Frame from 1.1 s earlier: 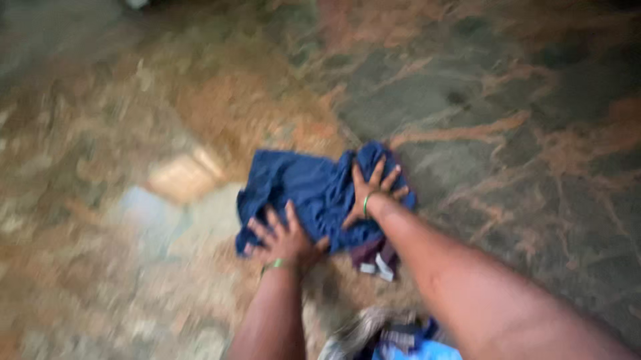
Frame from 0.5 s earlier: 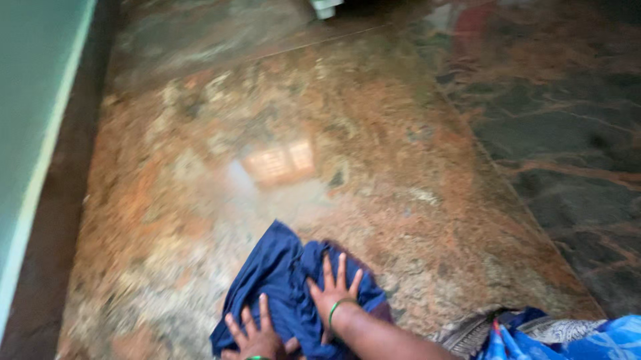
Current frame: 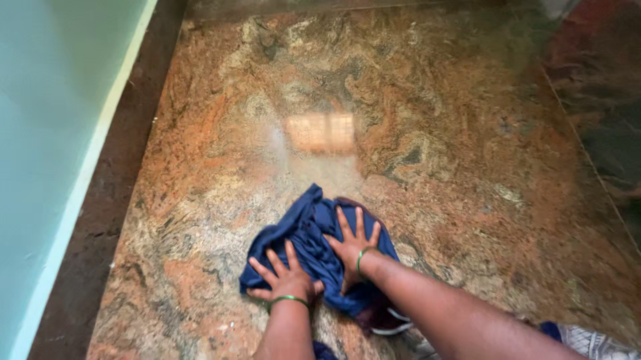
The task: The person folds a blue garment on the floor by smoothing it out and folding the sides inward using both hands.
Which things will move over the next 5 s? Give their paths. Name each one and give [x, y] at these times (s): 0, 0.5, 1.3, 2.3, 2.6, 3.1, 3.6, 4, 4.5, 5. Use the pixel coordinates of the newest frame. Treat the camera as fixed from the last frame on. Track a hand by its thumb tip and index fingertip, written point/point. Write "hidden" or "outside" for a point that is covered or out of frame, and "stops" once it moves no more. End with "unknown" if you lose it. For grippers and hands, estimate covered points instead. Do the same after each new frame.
blue garment with maroon part: [317, 252] [285, 151] [207, 188] [354, 303] [359, 298] [352, 284] [479, 355] outside outside [610, 323]
left hand: [325, 286]/[288, 241] [286, 174]/[256, 140] [191, 231]/[153, 194] [308, 348]/[298, 300] [321, 331]/[298, 286] [325, 318]/[287, 253] outside/[419, 328] outside outside [588, 338]/[567, 259]
right hand: [345, 298]/[325, 232] [301, 187]/[292, 137] [233, 229]/[244, 172] [410, 358]/[428, 267] [403, 347]/[424, 258] [400, 327]/[426, 251] outside/[574, 353] outside outside [620, 350]/outside

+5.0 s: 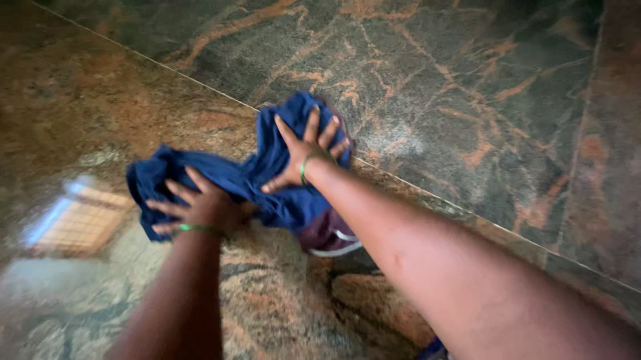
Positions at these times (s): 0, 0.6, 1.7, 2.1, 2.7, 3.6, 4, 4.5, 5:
blue garment with maroon part: [252, 180] [366, 95] [476, 280] [468, 275] [478, 265] [637, 296] outside outside outside
left hand: [259, 203]/[185, 168] [378, 142]/[315, 90] outside/[428, 280] outside/[421, 275] [503, 349]/[433, 257] outside/[587, 240] outside/[624, 203] outside outside
right hand: [265, 195]/[280, 116] [416, 110]/[429, 61] [498, 334]/[548, 250] [496, 333]/[539, 241] [513, 312]/[550, 244] outside outside outside outside

